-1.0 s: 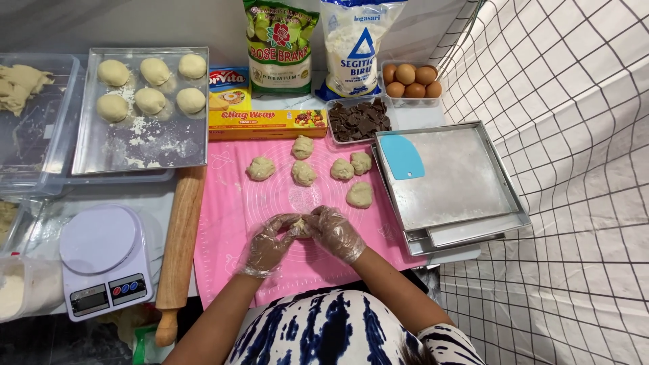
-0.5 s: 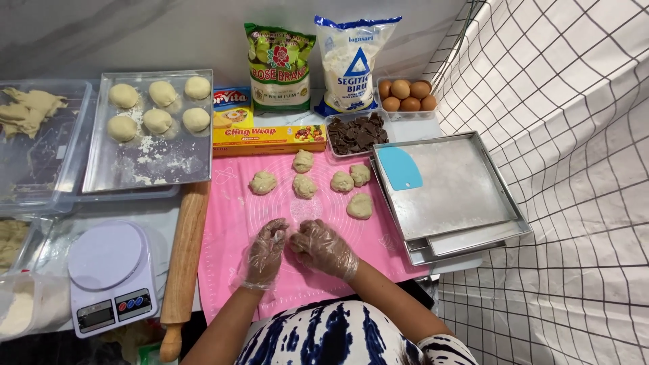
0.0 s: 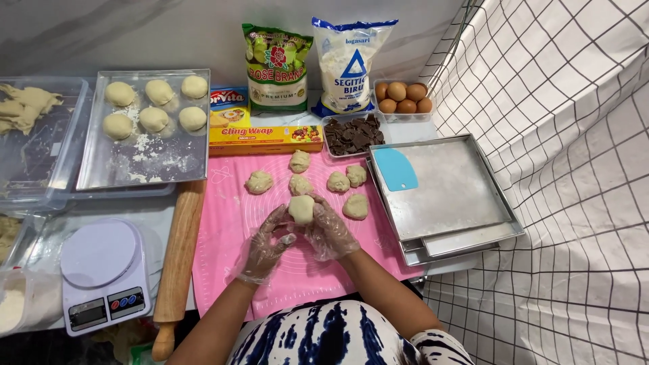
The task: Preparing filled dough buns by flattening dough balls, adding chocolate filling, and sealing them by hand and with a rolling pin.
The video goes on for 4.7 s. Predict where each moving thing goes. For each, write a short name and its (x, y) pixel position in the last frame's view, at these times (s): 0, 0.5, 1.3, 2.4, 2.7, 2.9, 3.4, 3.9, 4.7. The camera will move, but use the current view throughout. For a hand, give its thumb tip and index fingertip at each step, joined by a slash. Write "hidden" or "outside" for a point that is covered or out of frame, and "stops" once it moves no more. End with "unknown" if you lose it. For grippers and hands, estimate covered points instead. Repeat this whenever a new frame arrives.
pale dough ball: (301, 210) (287, 210) (285, 215) (278, 222) (282, 227) (284, 229) (282, 232) (283, 232) (288, 246)
left hand: (290, 239)/(284, 212) (288, 226)/(274, 204) (287, 231)/(277, 201) (284, 224)/(272, 198) (287, 229)/(280, 202) (290, 235)/(286, 204) (284, 225)/(281, 203) (275, 216)/(282, 202) (275, 222)/(292, 227)
right hand: (310, 208)/(307, 196) (282, 235)/(287, 197) (292, 222)/(293, 206) (277, 236)/(286, 201) (277, 244)/(282, 211) (274, 248)/(280, 212) (271, 249)/(275, 218) (268, 249)/(276, 214) (272, 267)/(276, 229)

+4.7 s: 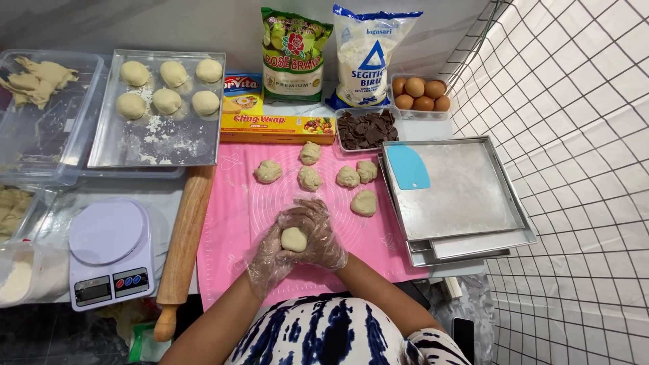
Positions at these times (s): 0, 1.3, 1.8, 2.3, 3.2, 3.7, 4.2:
left hand: (282, 213)/(298, 220) (268, 223)/(287, 216) (279, 234)/(281, 225) (265, 231)/(280, 210) (265, 203)/(295, 192) (279, 209)/(299, 212) (276, 211)/(305, 208)
right hand: (277, 258)/(283, 221) (306, 240)/(300, 202) (320, 238)/(310, 211) (304, 230)/(296, 197) (274, 261)/(273, 225) (317, 215)/(309, 206) (318, 221)/(290, 203)

